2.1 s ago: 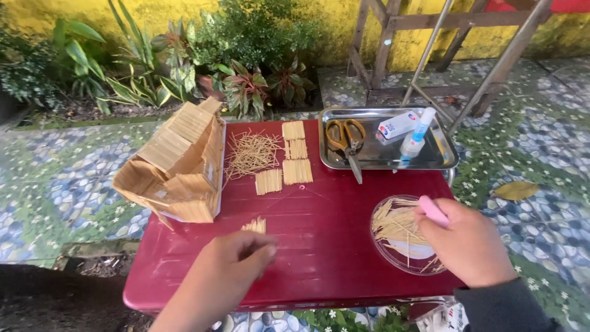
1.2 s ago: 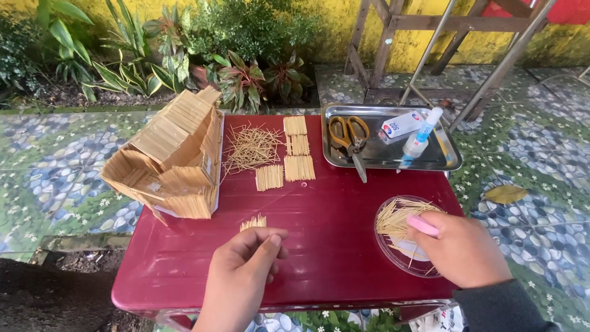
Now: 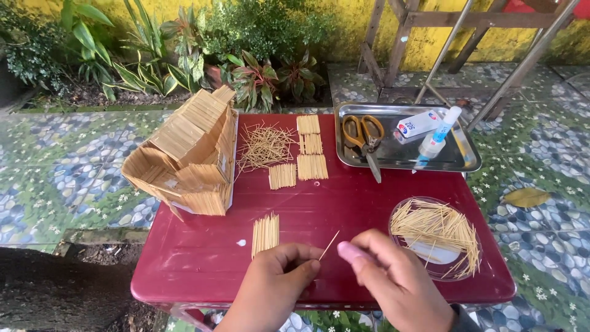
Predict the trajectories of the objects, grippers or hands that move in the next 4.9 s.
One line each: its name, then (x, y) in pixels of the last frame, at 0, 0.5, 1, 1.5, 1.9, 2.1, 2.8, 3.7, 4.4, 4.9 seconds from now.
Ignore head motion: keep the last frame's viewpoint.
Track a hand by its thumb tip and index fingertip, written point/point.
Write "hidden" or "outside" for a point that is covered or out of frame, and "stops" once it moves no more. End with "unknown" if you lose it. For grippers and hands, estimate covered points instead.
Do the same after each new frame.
small pink craft knife: (353, 254) (356, 237) (362, 233) (360, 237) (364, 233) (356, 249) (344, 260) (359, 253) (359, 240) (401, 216)
wooden toothpick: (327, 247) (333, 254) (332, 252) (332, 255) (333, 258) (333, 263) (311, 249) (338, 261) (340, 267) hidden
left hand: (317, 265)/(327, 260) (321, 270)/(323, 279) (322, 266)/(328, 283) (325, 270)/(327, 287) (327, 276)/(324, 292) (320, 287)/(327, 293) (317, 263)/(316, 263) (335, 277)/(336, 279) (335, 278)/(336, 289) (247, 241)/(247, 244)
right hand: (346, 254)/(344, 265) (353, 240)/(352, 255) (361, 235)/(355, 253) (357, 240)/(361, 264) (360, 236)/(353, 245) (352, 250)/(337, 244) (341, 260)/(338, 276) (355, 256)/(352, 283) (357, 245)/(348, 252) (398, 222)/(389, 239)

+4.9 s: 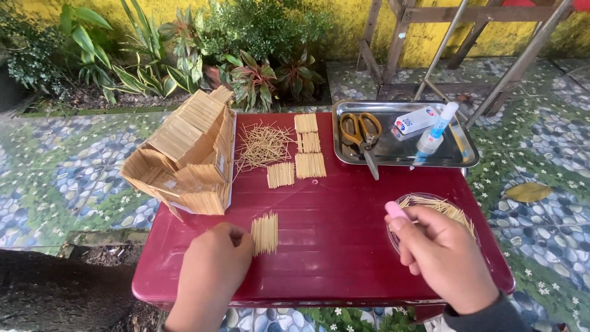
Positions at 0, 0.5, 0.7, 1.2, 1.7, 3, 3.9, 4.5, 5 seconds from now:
small pink craft knife: (397, 213) (442, 225) (433, 230) (439, 228) (446, 216) (351, 252) (344, 262) (351, 253) (342, 263)
left hand: (246, 240)/(245, 242) (254, 240)/(253, 239) (253, 239)/(253, 238) (263, 236)/(262, 229) (298, 250)/(301, 244) (333, 273)/(331, 275) (328, 269)/(332, 281) (325, 268)/(326, 278) (331, 267)/(330, 271)
right hand: (394, 219)/(385, 236) (431, 235)/(434, 239) (423, 237)/(429, 234) (427, 228)/(448, 251) (419, 220)/(413, 212) (349, 253)/(348, 269) (339, 262)/(343, 275) (348, 251)/(340, 262) (338, 259)/(341, 275)

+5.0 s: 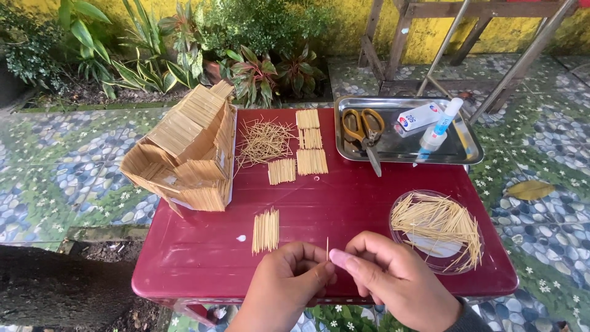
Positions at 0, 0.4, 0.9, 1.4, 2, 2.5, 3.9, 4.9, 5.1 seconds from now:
small pink craft knife: (345, 260) (352, 246) (345, 267) (346, 258) (446, 224) (436, 230) (376, 261) (353, 256) (346, 252)
wooden toothpick: (327, 251) (334, 256) (334, 256) (328, 265) hidden hidden hidden hidden hidden
left hand: (333, 265)/(332, 269) (335, 270)/(336, 274) (334, 266)/(337, 282) (329, 268)/(330, 286) (249, 239)/(255, 230) (255, 238)/(258, 226) (333, 265)/(332, 252) (331, 269)/(331, 277) (333, 271)/(331, 281)
right hand: (340, 257)/(344, 273) (347, 245)/(350, 261) (336, 267)/(336, 277) (334, 259)/(343, 272) (436, 233)/(441, 225) (433, 235)/(451, 252) (367, 262)/(367, 263) (344, 253)/(353, 275) (342, 251)/(344, 262)

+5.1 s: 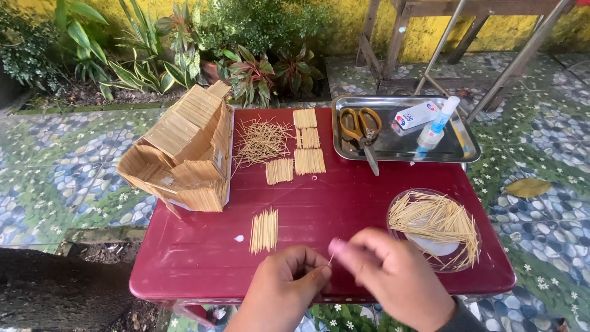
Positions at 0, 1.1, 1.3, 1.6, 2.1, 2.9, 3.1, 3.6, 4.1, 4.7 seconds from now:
small pink craft knife: (344, 251) (364, 239) (349, 257) (344, 265) (345, 267) (345, 266) (374, 242) (356, 271) (364, 274) (378, 255)
left hand: (331, 270)/(330, 280) (327, 265)/(326, 278) (323, 260)/(322, 269) (333, 266)/(329, 272) (337, 274)/(333, 282) (332, 263)/(333, 282) (327, 264)/(329, 273) (328, 261)/(331, 271) (321, 265)/(324, 276) (246, 193)/(242, 180)
right hand: (340, 250)/(343, 261) (362, 235)/(346, 249) (345, 257)/(338, 268) (335, 262)/(336, 278) (333, 268)/(338, 281) (334, 266)/(341, 283) (364, 253)/(363, 249) (327, 298)/(332, 243) (339, 270)/(338, 266) (356, 255)/(353, 241)

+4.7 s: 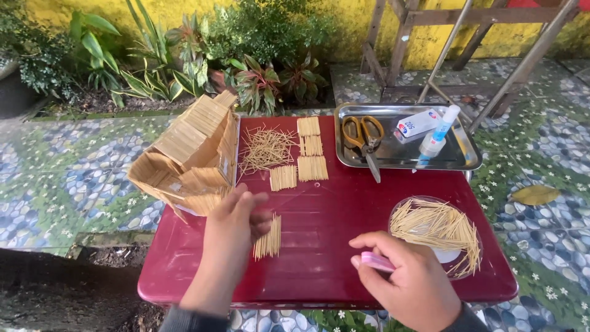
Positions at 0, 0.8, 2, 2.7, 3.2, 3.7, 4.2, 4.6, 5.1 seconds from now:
small pink craft knife: (378, 262) (447, 240) (405, 240) (350, 273) (354, 259) (351, 273) (347, 271) (364, 251) (348, 273)
wooden toothpick: hidden hidden (367, 230) (336, 258) (334, 261) (338, 262) (337, 261) (335, 264) (333, 258)
left hand: (249, 200)/(246, 187) (301, 255)/(316, 253) (325, 261)/(331, 256) (335, 278)/(333, 282) (332, 276)/(330, 284) (335, 277)/(332, 294) (331, 277)/(332, 295) (325, 273)/(327, 282) (337, 277)/(334, 279)
right hand: (356, 262)/(354, 248) (431, 252)/(447, 254) (375, 246)/(372, 261) (340, 273)/(339, 288) (348, 259)/(355, 280) (336, 276)/(343, 289) (332, 273)/(338, 288) (359, 254)/(340, 252) (335, 275)/(347, 292)

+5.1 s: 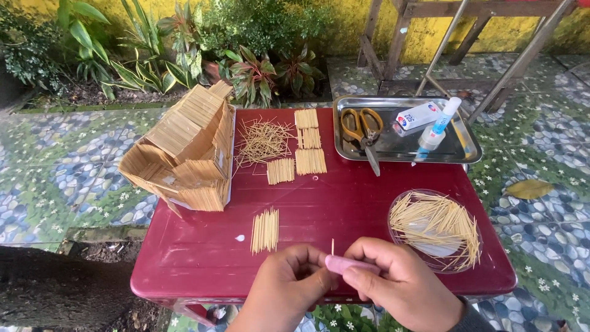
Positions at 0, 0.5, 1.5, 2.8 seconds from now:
small pink craft knife: (348, 266) (352, 265) (382, 227) (433, 233)
wooden toothpick: (333, 251) (337, 255) (248, 224) hidden
left hand: (336, 270)/(333, 272) (337, 274)/(335, 284) (243, 238)/(246, 238) (278, 239)/(284, 239)
right hand: (335, 268)/(347, 286) (341, 271)/(337, 278) (377, 233)/(385, 252) (422, 244)/(446, 254)

